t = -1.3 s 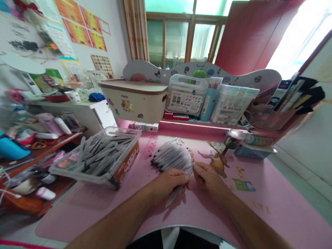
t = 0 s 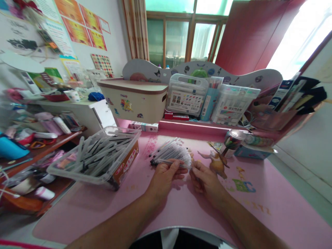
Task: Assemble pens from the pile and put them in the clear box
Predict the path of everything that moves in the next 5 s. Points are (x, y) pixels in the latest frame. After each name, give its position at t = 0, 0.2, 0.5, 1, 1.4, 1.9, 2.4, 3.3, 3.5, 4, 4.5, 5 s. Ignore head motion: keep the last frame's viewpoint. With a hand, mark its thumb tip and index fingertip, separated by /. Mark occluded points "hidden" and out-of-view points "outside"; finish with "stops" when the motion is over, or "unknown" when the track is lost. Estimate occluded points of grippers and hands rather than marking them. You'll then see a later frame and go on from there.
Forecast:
translucent grey pen: (174, 164) (174, 164) (174, 165) (173, 164) (170, 162) (149, 152) (173, 166) (182, 187) (180, 184) (173, 195) (124, 128) (121, 133)
thin black ink refill: hidden hidden hidden hidden hidden (184, 161) (194, 172) hidden hidden hidden hidden hidden
left hand: (181, 160)/(183, 164) (181, 161)/(183, 165) (181, 160)/(183, 164) (181, 160)/(182, 165) (174, 156)/(176, 162) (148, 145)/(154, 148) (177, 160)/(179, 170) (189, 173)/(188, 180) (193, 177)/(188, 179) (189, 203)/(187, 201) (126, 134)/(122, 133) (126, 127)/(125, 133)
right hand: (192, 167)/(194, 174) (194, 163)/(194, 176) (193, 164)/(192, 171) (192, 164)/(192, 174) (194, 174)/(195, 169) (194, 167)/(197, 174) (192, 173)/(190, 172) (196, 169)/(191, 171) (194, 172)/(186, 170) (189, 176)/(185, 179) stops

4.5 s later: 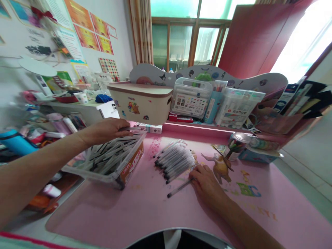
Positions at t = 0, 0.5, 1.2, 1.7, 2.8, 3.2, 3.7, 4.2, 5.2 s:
translucent grey pen: (180, 187) (180, 187) (190, 162) (186, 171) (178, 182) (181, 182) (178, 166) stops
left hand: (132, 135)/(128, 134) (133, 129)/(131, 134) (195, 187)/(192, 176) (191, 168)/(190, 172) (190, 168)/(187, 166) (192, 172)/(192, 172) (187, 163)/(189, 166) stops
right hand: (195, 179)/(189, 182) (195, 180)/(189, 182) (193, 173)/(190, 175) (190, 178)/(190, 186) (198, 165)/(198, 177) (198, 165)/(202, 179) (197, 166)/(200, 176) (195, 169)/(198, 175) (197, 165)/(198, 177)

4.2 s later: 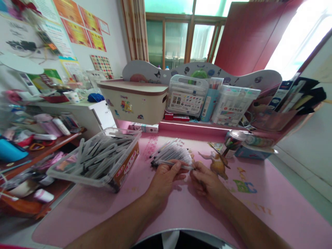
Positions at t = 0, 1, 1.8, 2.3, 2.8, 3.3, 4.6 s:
translucent grey pen: (175, 165) (174, 166) (172, 164) (163, 161) (180, 172) (181, 179) (167, 165)
thin black ink refill: hidden hidden hidden (182, 179) (184, 166) hidden hidden
left hand: (183, 162)/(185, 166) (183, 162)/(185, 167) (179, 160)/(182, 166) (161, 150)/(167, 156) (189, 174)/(186, 169) (188, 177)/(187, 172) (174, 162)/(175, 165)
right hand: (192, 169)/(195, 174) (194, 165)/(195, 176) (193, 174)/(196, 171) (192, 190)/(194, 190) (190, 182)/(193, 182) (198, 172)/(195, 170) (194, 171)/(187, 165)

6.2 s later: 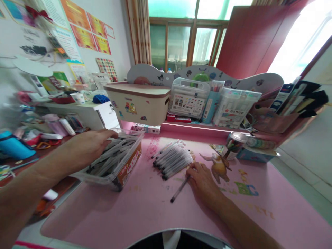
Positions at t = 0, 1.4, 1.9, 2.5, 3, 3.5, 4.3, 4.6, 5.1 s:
translucent grey pen: (181, 188) (182, 170) (182, 170) (182, 170) (176, 191) (180, 172) (177, 164) stops
right hand: (190, 177)/(186, 178) (186, 177)/(183, 179) (186, 177)/(184, 179) (187, 176)/(188, 186) (197, 164)/(197, 176) (197, 162)/(200, 175) (193, 167)/(195, 175) (194, 165)/(194, 177) (193, 169)/(195, 177)

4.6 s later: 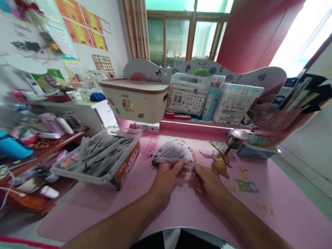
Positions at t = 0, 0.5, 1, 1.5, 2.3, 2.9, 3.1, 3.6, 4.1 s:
translucent grey pen: (176, 163) (176, 163) (175, 163) (170, 159) (152, 151) (180, 173) (183, 181) (182, 169) (183, 180)
thin black ink refill: hidden hidden hidden hidden (189, 157) (199, 175) hidden hidden hidden
left hand: (185, 161)/(186, 165) (184, 161)/(186, 166) (184, 161)/(185, 166) (175, 155)/(176, 162) (163, 151)/(162, 149) (182, 166)/(186, 171) (188, 172)/(191, 173) (188, 175)/(189, 169) (186, 172)/(189, 171)
right hand: (194, 163)/(194, 175) (192, 167)/(195, 175) (192, 168)/(193, 171) (195, 174)/(195, 170) (200, 175)/(204, 180) (200, 174)/(197, 171) (201, 171)/(195, 170) (188, 181)/(179, 177) (195, 175)/(189, 166)

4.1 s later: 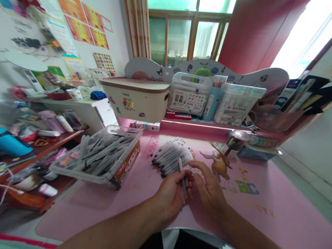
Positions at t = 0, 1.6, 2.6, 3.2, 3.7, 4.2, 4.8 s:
translucent grey pen: (183, 180) (114, 130) hidden hidden hidden hidden hidden
translucent grey pen: hidden hidden (186, 177) (183, 170) (185, 169) (182, 166) (181, 166)
left hand: (186, 172)/(190, 171) (113, 129)/(117, 131) (177, 184)/(183, 181) (182, 173)/(186, 170) (189, 170)/(191, 173) (186, 170)/(188, 174) (185, 169)/(186, 173)
right hand: (196, 175)/(190, 166) (191, 173)/(186, 171) (194, 175)/(189, 175) (195, 175)/(190, 173) (187, 176)/(178, 169) (187, 177)/(179, 181) (186, 178)/(184, 182)

